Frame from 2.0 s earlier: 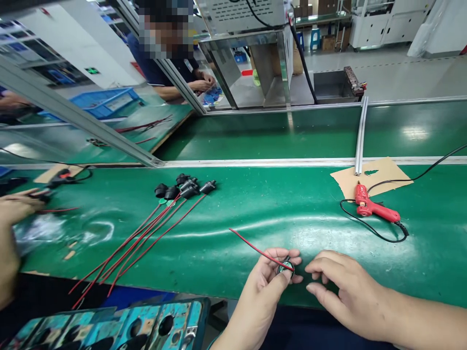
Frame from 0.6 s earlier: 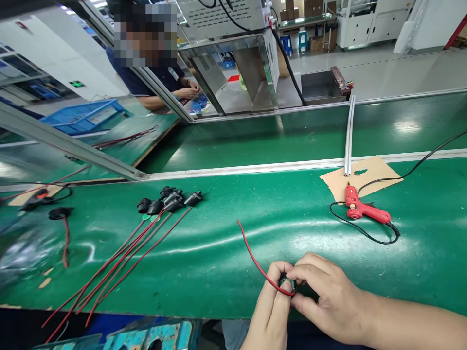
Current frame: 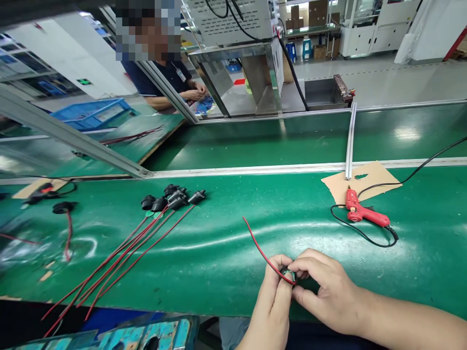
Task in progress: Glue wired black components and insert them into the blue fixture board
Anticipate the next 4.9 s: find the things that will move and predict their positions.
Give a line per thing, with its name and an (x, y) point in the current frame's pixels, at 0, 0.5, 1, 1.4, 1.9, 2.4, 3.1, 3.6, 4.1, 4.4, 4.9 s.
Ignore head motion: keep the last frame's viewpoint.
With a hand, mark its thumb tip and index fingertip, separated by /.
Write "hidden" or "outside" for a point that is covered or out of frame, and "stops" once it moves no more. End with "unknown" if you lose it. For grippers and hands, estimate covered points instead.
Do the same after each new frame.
black round component with red wire: (289, 277) (280, 266) (275, 270) (271, 281) (268, 290) (265, 293) (269, 292) (274, 291) (266, 293) (268, 305) (272, 313)
left hand: (290, 267)/(293, 269) (278, 261)/(283, 253) (274, 262)/(281, 253) (272, 272)/(282, 267) (267, 280)/(281, 269) (264, 288)/(272, 268) (266, 294)/(273, 270) (272, 297)/(275, 270) (265, 294)/(266, 268) (271, 303)/(261, 278) (276, 306)/(276, 287)
right hand: (296, 284)/(288, 279) (307, 269)/(296, 272) (335, 234)/(333, 240) (275, 288)/(270, 294) (276, 299)/(266, 314) (279, 299)/(274, 310) (279, 300)/(280, 315) (282, 301)/(283, 313) (281, 304)/(277, 319) (284, 308)/(284, 322) (290, 312)/(291, 325)

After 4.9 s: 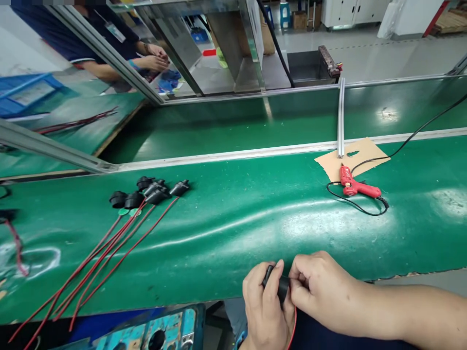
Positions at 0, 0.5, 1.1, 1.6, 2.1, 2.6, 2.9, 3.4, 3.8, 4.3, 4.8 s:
black round component with red wire: (280, 286) (282, 289) (281, 281) (278, 280) (278, 281) (274, 289) (277, 297) (278, 301) (281, 304) (284, 305) (286, 300)
left hand: (283, 280)/(282, 262) (282, 287)/(288, 265) (281, 276)/(290, 262) (278, 278)/(287, 262) (274, 283)/(289, 267) (258, 276)/(288, 283) (263, 275)/(293, 293) (268, 272)/(296, 295) (273, 277)/(300, 293) (277, 283)/(297, 303) (280, 277)/(300, 297)
right hand: (297, 283)/(300, 293) (302, 294)/(307, 306) (301, 292)/(301, 297) (296, 284)/(297, 287) (292, 275)/(299, 293) (282, 277)/(282, 281) (277, 285)/(282, 284) (278, 292)/(286, 286) (284, 297)/(289, 289) (284, 299)/(292, 295) (291, 293)/(296, 292)

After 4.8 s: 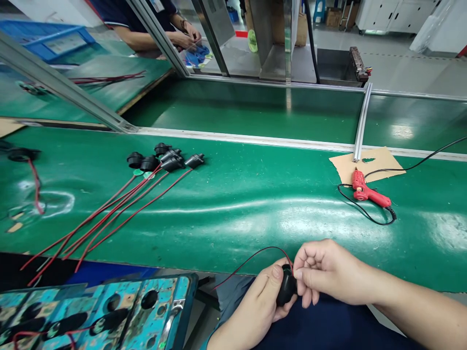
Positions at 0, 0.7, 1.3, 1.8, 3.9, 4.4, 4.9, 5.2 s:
black round component with red wire: (286, 285) (290, 280) (289, 294) (234, 348) outside outside outside outside
left hand: (284, 262)/(297, 286) (291, 251)/(300, 282) (292, 274)/(296, 287) outside/(246, 322) outside outside outside outside
right hand: (293, 278)/(296, 280) (307, 262)/(308, 271) (305, 264)/(307, 266) (187, 341)/(199, 318) unknown

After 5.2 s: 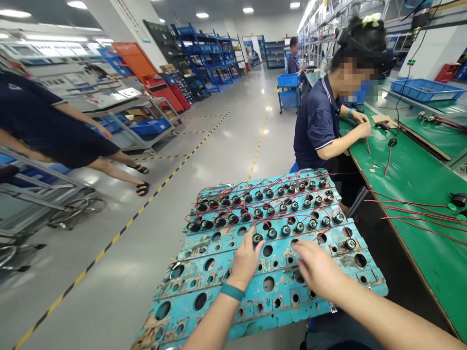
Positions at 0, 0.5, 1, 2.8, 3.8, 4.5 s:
left hand: (262, 241)/(255, 229) (245, 231)/(251, 221) (243, 227)/(243, 225) (375, 225)/(383, 225) outside unknown
right hand: (299, 262)/(290, 253) (256, 251)/(257, 244) (257, 246)/(259, 239) outside outside unknown

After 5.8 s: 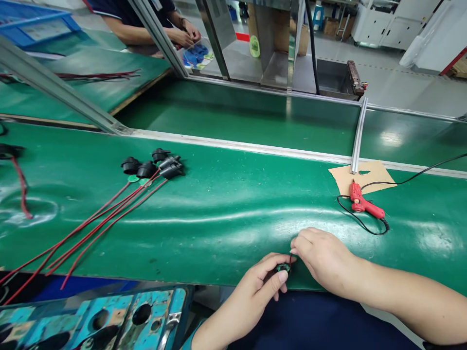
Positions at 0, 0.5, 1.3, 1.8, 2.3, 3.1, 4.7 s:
black round component with red wire: (282, 269) (285, 263) (290, 253) (291, 261) (292, 259) (294, 260) hidden
red hot glue gun: (362, 203) (359, 201) (366, 200) (366, 200) (366, 200) (366, 200) (383, 192)
right hand: (295, 249)/(296, 256) (364, 207)/(361, 197) (356, 238)/(347, 222) (292, 295)/(288, 266) (299, 254)/(294, 255) (295, 256)/(296, 258) (382, 202)/(365, 205)

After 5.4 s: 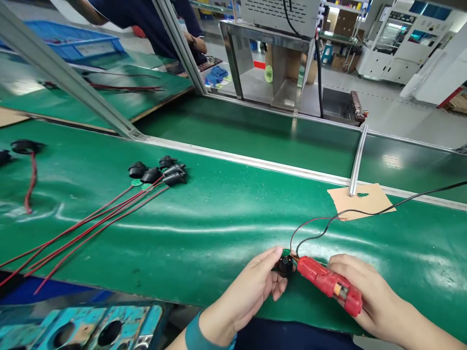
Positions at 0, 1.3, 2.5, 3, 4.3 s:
red hot glue gun: (331, 284) (322, 288) (317, 291) stops
right hand: (342, 289)/(325, 281) (339, 286)/(333, 295) (341, 286)/(317, 272) stops

